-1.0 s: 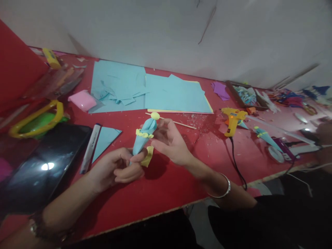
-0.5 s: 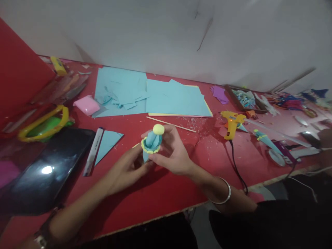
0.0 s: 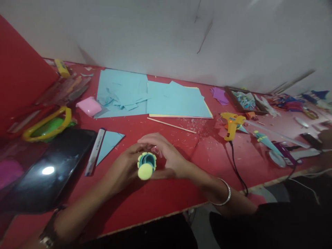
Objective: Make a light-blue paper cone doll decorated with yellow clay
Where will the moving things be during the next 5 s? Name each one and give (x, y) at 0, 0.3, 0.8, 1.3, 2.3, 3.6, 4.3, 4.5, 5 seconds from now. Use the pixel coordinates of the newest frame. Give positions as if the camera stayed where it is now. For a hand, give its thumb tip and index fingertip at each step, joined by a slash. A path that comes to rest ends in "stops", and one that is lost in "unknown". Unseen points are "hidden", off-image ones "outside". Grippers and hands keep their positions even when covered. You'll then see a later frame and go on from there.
light-blue paper cone doll with yellow clay: (147, 165) (145, 159) (149, 140) (169, 144) hidden (255, 137) stops
clear plastic bag of yellow clay: (138, 146) (138, 146) (138, 146) (138, 146) (138, 146) (145, 154) (138, 124) (127, 111) (123, 108)
left hand: (154, 164)/(155, 164) (153, 163)/(156, 162) (151, 159)/(148, 169) (152, 159)/(148, 169) (154, 161)/(150, 169) (148, 156)/(148, 162) (137, 147)/(135, 132) (135, 146)/(138, 138) (127, 141)/(131, 134)
right hand: (140, 182)/(136, 146) (141, 170)/(139, 157) (142, 159)/(138, 153) (165, 158)/(159, 156) unknown

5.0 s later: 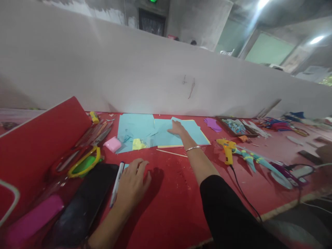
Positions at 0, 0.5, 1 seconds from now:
light-blue square paper sheet: (184, 130) (184, 130) (169, 175)
left hand: (145, 170)/(147, 163) (148, 172)/(152, 166) (155, 188)/(158, 172)
right hand: (167, 129)/(169, 123) (172, 126)/(173, 123) (187, 185)/(169, 186)

